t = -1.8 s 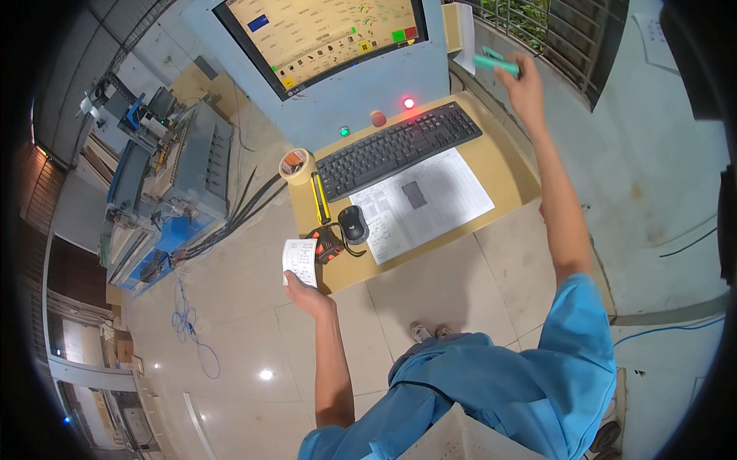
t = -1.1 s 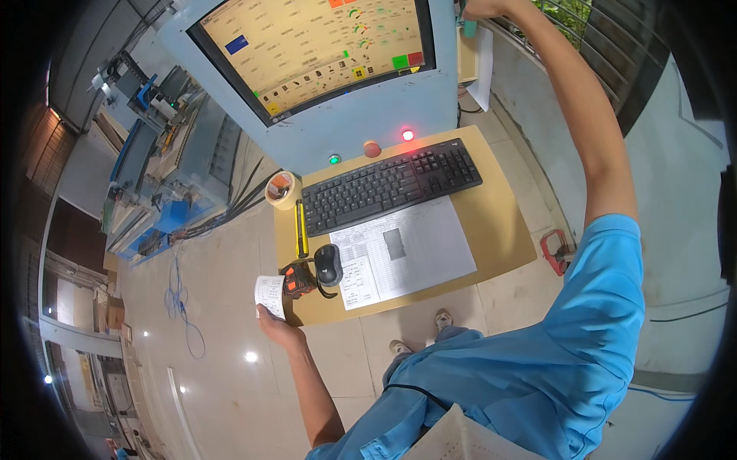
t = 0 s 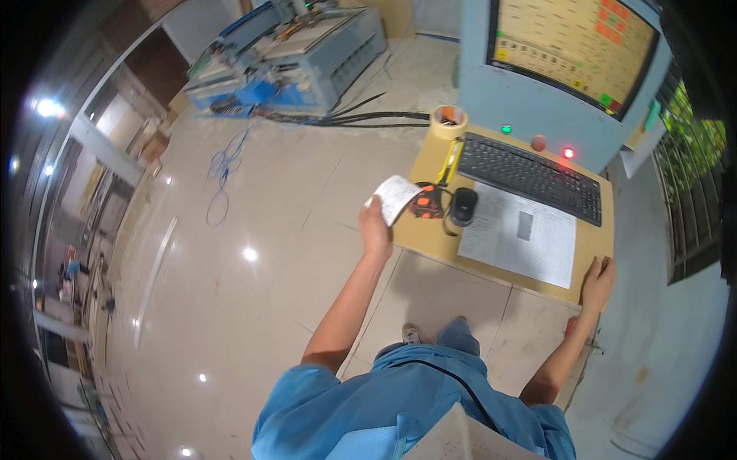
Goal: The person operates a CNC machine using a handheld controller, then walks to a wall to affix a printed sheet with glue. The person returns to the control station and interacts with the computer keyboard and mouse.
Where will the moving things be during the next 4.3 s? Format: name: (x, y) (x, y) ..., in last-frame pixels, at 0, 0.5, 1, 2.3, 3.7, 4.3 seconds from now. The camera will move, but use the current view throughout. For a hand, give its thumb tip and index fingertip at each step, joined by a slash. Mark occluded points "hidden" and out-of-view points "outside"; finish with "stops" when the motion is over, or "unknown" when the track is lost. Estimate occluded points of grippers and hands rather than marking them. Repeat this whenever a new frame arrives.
small white printed slip: (395, 197) (407, 196) (416, 193) (285, 283) (234, 190) (243, 198)
left hand: (376, 196)/(386, 196) (386, 194)/(397, 192) (392, 194)/(404, 196) (274, 284)/(273, 285) (232, 187)/(231, 188) (245, 192)/(247, 196)
right hand: (599, 260)/(608, 258) (602, 258)/(609, 253) (609, 259)/(614, 258) (382, 178)/(383, 183) (263, 149)/(265, 153) (241, 151)/(242, 154)

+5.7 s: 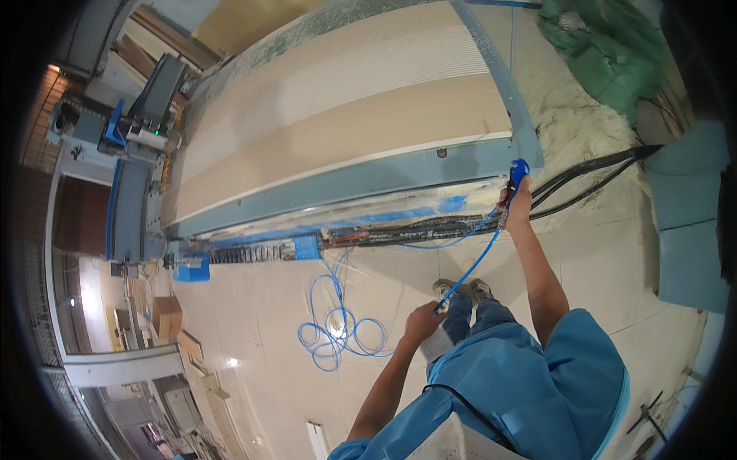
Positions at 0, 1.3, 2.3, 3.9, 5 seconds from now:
small white printed slip: (435, 344) (419, 292) (435, 308) (407, 383) (388, 398)
blue air blow gun with hose: (516, 177) (486, 61) (405, 72) (310, 211) (259, 253)
left hand: (445, 315)/(440, 307) (416, 258)/(414, 263) (420, 279)/(421, 286) (387, 379)/(396, 377) (370, 395)/(378, 394)
right hand: (524, 173)/(504, 184) (489, 57)/(483, 73) (405, 64)/(408, 78) (306, 205)/(323, 220) (248, 272)/(254, 274)

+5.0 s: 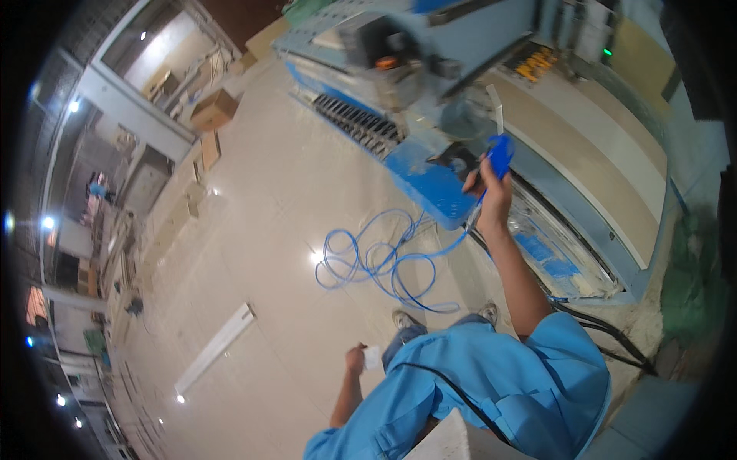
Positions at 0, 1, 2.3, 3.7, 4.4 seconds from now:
small white printed slip: (372, 358) (318, 302) (317, 240) (336, 298) hidden
blue air blow gun with hose: (499, 158) (500, 138) (474, 81) (524, 373) (645, 325)
left hand: (362, 342)/(366, 347) (315, 287)/(322, 295) (321, 216)/(324, 226) (364, 305)/(363, 299) (446, 339)/(439, 332)
right hand: (484, 159)/(480, 166) (508, 142)/(489, 139) (477, 74)/(471, 88) (531, 380)/(530, 361) (649, 329)/(639, 322)

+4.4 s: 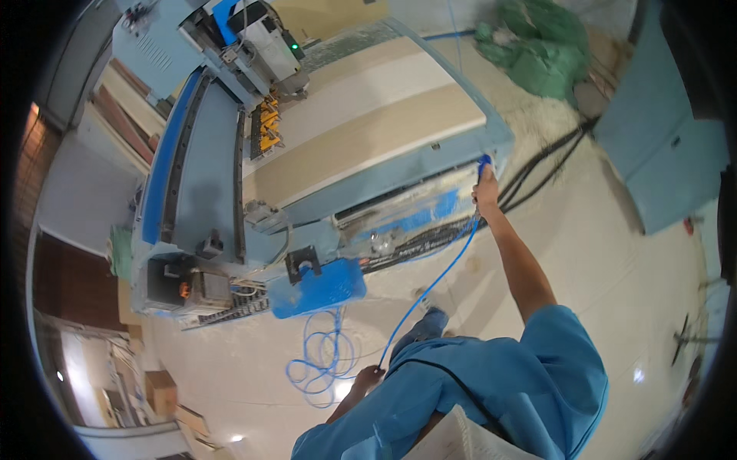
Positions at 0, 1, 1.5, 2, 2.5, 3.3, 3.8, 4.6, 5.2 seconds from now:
small white printed slip: hidden (468, 306) (496, 275) (511, 291) (499, 293) (483, 281) (490, 295) (474, 304) (475, 284)
blue air blow gun with hose: (484, 167) (450, 92) (464, 77) (427, 105) (443, 88) (431, 93) (415, 108) (392, 125) (408, 115)
left hand: (386, 370)/(381, 370) (455, 282)/(454, 290) (478, 255)/(475, 262) (491, 278)/(488, 285) (477, 280)/(475, 286) (464, 266)/(462, 272) (469, 284)/(468, 289) (454, 292)/(451, 298) (456, 273)/(453, 278)
right hand: (488, 164)/(478, 173) (455, 92)/(446, 102) (464, 79)/(456, 88) (424, 100)/(425, 113) (443, 89)/(433, 97) (427, 91)/(426, 103) (408, 105)/(410, 118) (383, 121)/(386, 133) (400, 111)/(395, 121)

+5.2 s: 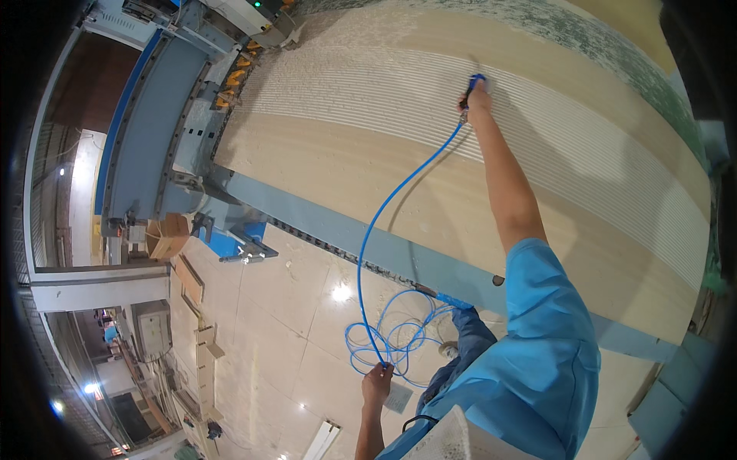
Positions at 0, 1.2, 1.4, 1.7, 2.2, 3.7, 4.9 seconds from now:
small white printed slip: (397, 398) (358, 383) (339, 375) (337, 374) (310, 416) (181, 423) (156, 362)
blue air blow gun with hose: (473, 85) (400, 121) (372, 121) (384, 103) (298, 139) (160, 184) (172, 193)
left hand: (391, 367)/(389, 366) (351, 358)/(352, 359) (336, 350)/(336, 351) (333, 348)/(334, 348) (305, 390)/(307, 389) (185, 398)/(190, 395) (164, 346)/(168, 345)
right hand: (481, 77)/(466, 91) (404, 108)/(401, 127) (381, 108)/(387, 126) (404, 85)/(394, 101) (307, 129)/(316, 145) (185, 182)/(192, 178) (207, 186)/(207, 194)

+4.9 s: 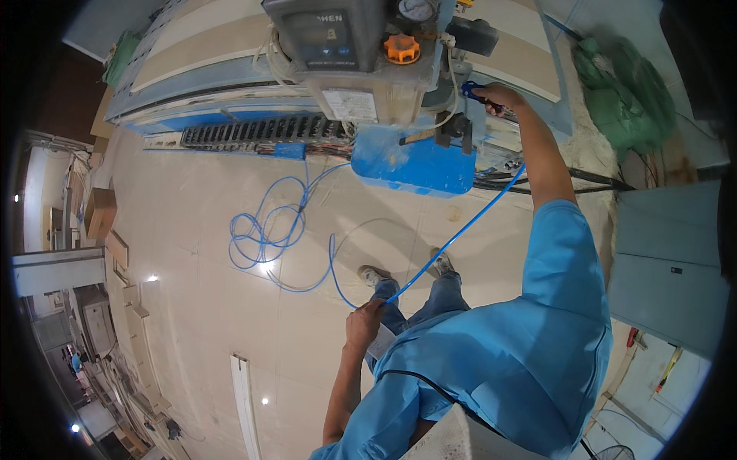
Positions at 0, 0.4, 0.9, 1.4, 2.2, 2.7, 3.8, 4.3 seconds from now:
small white printed slip: (381, 342) (393, 333) (426, 337) (465, 348) (531, 292) (555, 280) (590, 288) (586, 289)
blue air blow gun with hose: (473, 92) (479, 84) (514, 91) (503, 87) (363, 68) (384, 52) (520, 45) (577, 88)
left hand: (384, 308)/(382, 304) (407, 295)/(405, 292) (433, 301)/(429, 297) (460, 324)/(455, 321) (504, 270)/(497, 274) (531, 260)/(525, 263) (577, 268)/(571, 268) (578, 268)/(571, 267)
right hand: (472, 91)/(486, 101) (480, 90)/(495, 95) (507, 92)/(519, 98) (499, 74)/(498, 91) (348, 80)/(354, 81) (366, 68)/(365, 70) (488, 42)/(491, 56) (556, 80)/(563, 85)

